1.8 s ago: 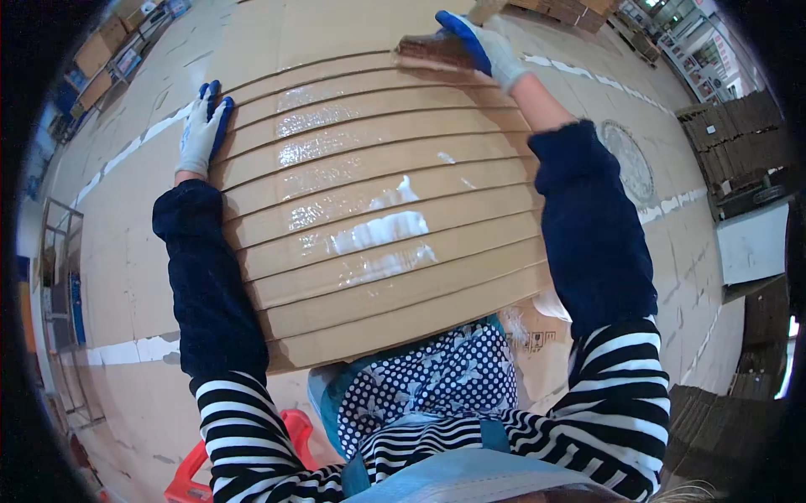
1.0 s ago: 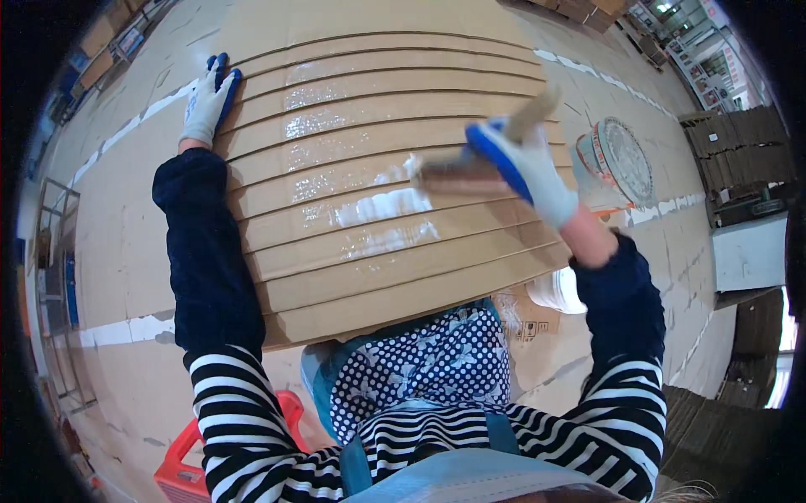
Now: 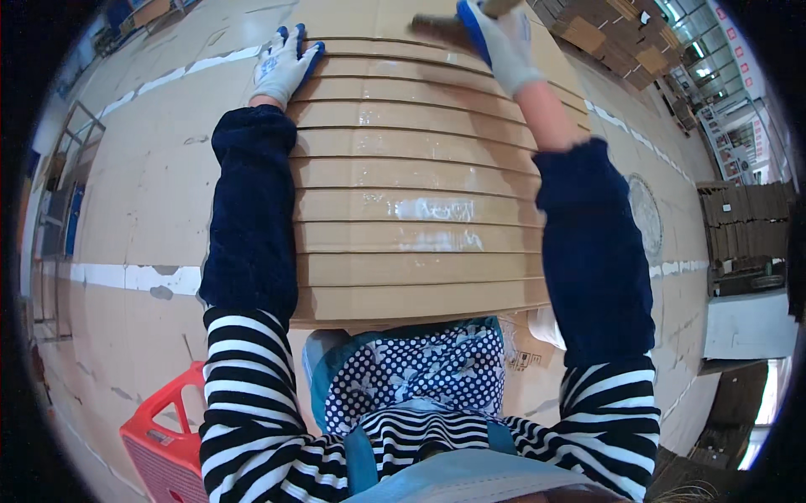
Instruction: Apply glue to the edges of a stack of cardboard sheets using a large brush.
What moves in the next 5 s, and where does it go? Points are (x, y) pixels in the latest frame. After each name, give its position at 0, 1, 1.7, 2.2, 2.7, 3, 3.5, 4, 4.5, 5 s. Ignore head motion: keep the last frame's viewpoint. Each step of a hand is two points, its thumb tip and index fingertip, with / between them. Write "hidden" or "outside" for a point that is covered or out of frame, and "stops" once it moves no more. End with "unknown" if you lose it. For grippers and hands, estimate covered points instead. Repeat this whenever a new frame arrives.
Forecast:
wide wooden-handled glue brush: (456, 23) (357, 157) (330, 253) (322, 196) (375, 110) (534, 293) (583, 306) (585, 251) (599, 236) (599, 236)
fanned stack of cardboard sheets: (426, 157) (426, 157) (426, 157) (426, 157) (426, 157) (426, 157) (423, 157) (417, 156) (447, 169) (444, 169)
left hand: (318, 45)/(299, 24) (321, 45)/(301, 27) (319, 46)/(298, 29) (319, 43)/(300, 30) (322, 39)/(300, 22) (300, 41)/(259, 23) (227, 296)/(224, 278) (234, 272)/(232, 262) (234, 257)/(214, 263) (216, 238)/(218, 236)
right hand: (470, 10)/(478, 24) (410, 116)/(427, 118) (391, 195)/(407, 188) (385, 172)/(388, 158) (393, 92)/(407, 92) (490, 202)/(492, 201) (534, 232)/(532, 229) (580, 187)/(564, 180) (594, 259)/(590, 272) (592, 246)/(583, 252)

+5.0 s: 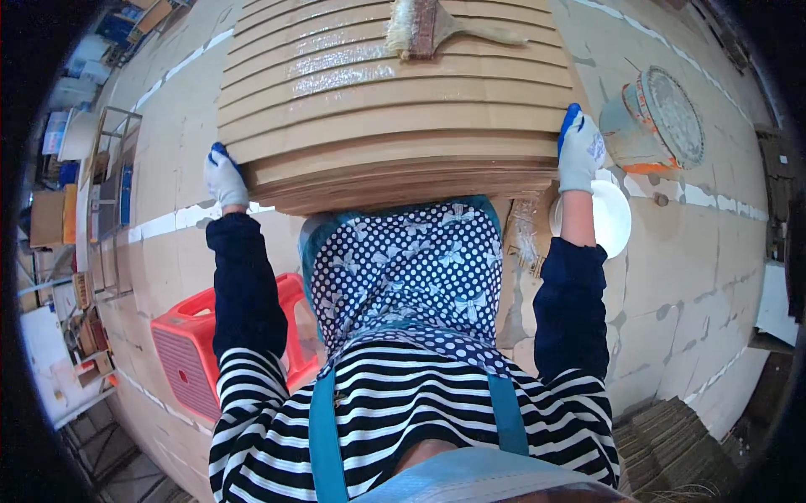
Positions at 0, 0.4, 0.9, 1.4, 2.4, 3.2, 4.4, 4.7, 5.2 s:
fanned stack of cardboard sheets: (397, 58) (381, 74) (391, 47) (391, 62) (390, 66) (387, 69) (396, 69) (395, 74) (393, 63)
left hand: (214, 150)/(220, 152) (206, 157)/(206, 171) (203, 163)/(211, 156) (220, 143)/(222, 155) (222, 171)/(224, 163) (215, 149)/(216, 155) (222, 143)/(225, 153) (212, 157)/(217, 170) (201, 161)/(206, 148)
right hand: (576, 110)/(574, 122) (587, 119)/(587, 117) (582, 123)/(578, 122) (569, 106)/(570, 119) (561, 132)/(574, 136) (565, 108)/(569, 119) (570, 108)/(569, 120) (594, 118)/(580, 128) (599, 115)/(572, 122)

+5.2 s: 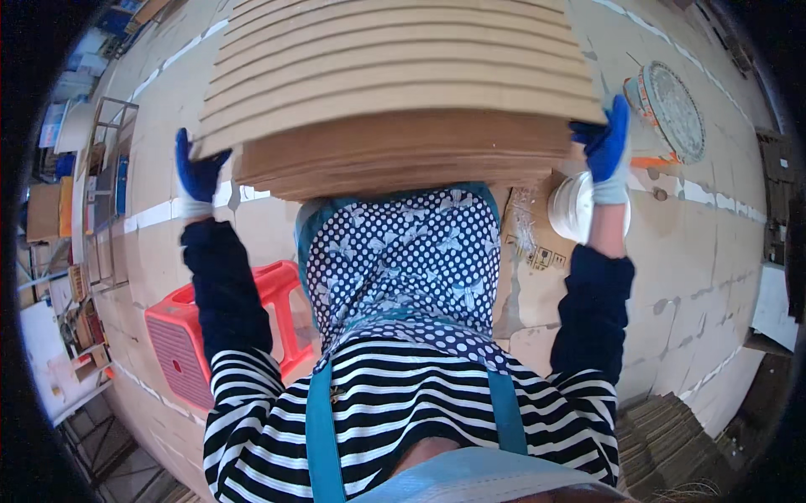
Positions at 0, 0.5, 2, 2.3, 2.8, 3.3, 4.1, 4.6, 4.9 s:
fanned stack of cardboard sheets: (398, 48) (393, 62) (402, 63) (400, 74) (387, 73) (395, 66) (376, 59) (382, 25) (357, 3)
left hand: (199, 142)/(205, 129) (222, 129)/(225, 139) (229, 130)/(231, 142) (236, 160)/(229, 168) (212, 158)/(216, 155) (229, 138)/(233, 146) (243, 112)/(245, 123) (247, 100)/(249, 108) (226, 63)/(234, 64)
right hand: (605, 107)/(577, 113) (573, 101)/(572, 110) (587, 107)/(577, 115) (561, 130)/(574, 146) (584, 120)/(577, 120) (578, 104)/(576, 114) (563, 71)/(565, 88) (563, 59)/(565, 71) (554, 10)/(570, 3)

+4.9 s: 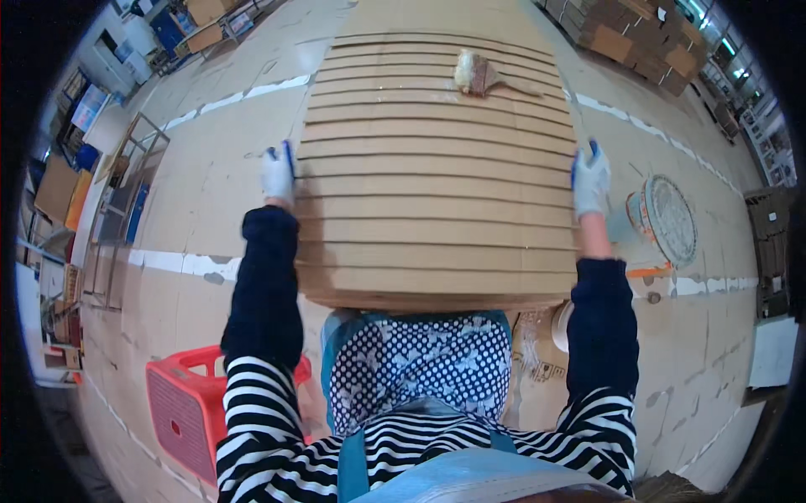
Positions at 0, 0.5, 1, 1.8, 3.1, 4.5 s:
wide wooden-handled glue brush: (489, 77) (489, 78) (487, 74) (461, 120) (513, 119) (506, 204)
fanned stack of cardboard sheets: (436, 146) (446, 173) stops
left hand: (283, 150)/(288, 152) (326, 149)/(297, 152) stops
right hand: (580, 149)/(593, 140) (538, 85)/(543, 86) (533, 84)/(532, 74) (460, 102)/(475, 102) (518, 101)/(513, 108) (509, 186)/(510, 191)

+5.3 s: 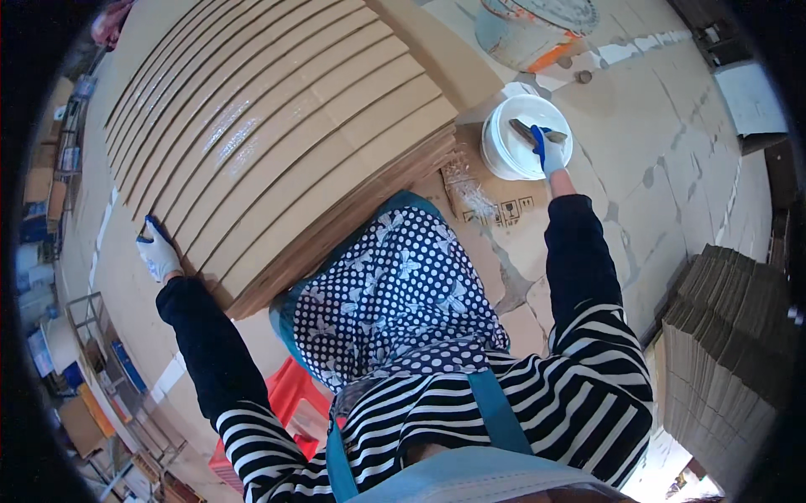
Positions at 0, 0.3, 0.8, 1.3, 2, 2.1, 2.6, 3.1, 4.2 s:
wide wooden-handled glue brush: (530, 133) (523, 133) (562, 131) (541, 128) (557, 103) (498, 92) (206, 209) (182, 166) (145, 81)
right hand: (536, 126)/(535, 130) (522, 128)/(526, 134) (578, 140)/(571, 134) (547, 129)/(546, 123) (551, 119)/(545, 102) (494, 122)/(487, 102) (188, 202)/(199, 192) (163, 156)/(172, 154) (132, 84)/(147, 67)

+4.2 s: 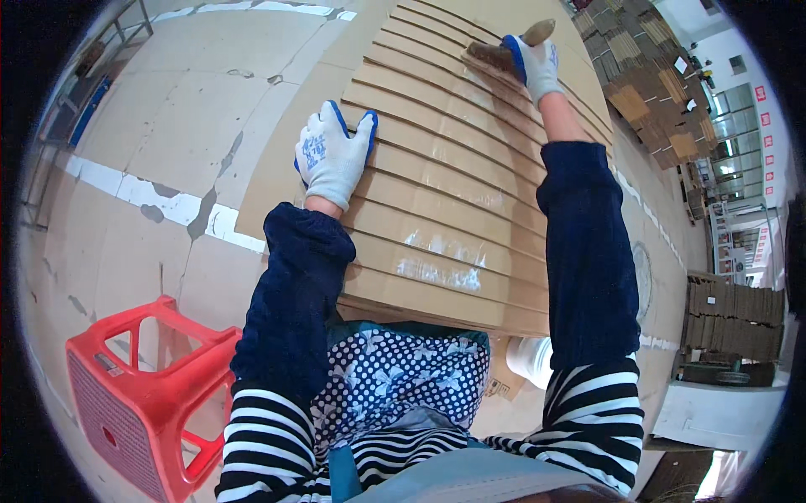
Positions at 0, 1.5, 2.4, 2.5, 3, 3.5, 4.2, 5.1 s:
wide wooden-handled glue brush: (504, 53) (441, 256) (533, 77) (517, 36) (477, 265) (476, 261) (415, 314) (432, 249)
right hand: (505, 39)/(517, 51) (455, 212)/(462, 211) (530, 66)/(531, 65) (520, 23)/(519, 30) (500, 214)/(493, 222) (485, 257)/(493, 258) (424, 286)/(428, 281) (447, 251)/(454, 239)

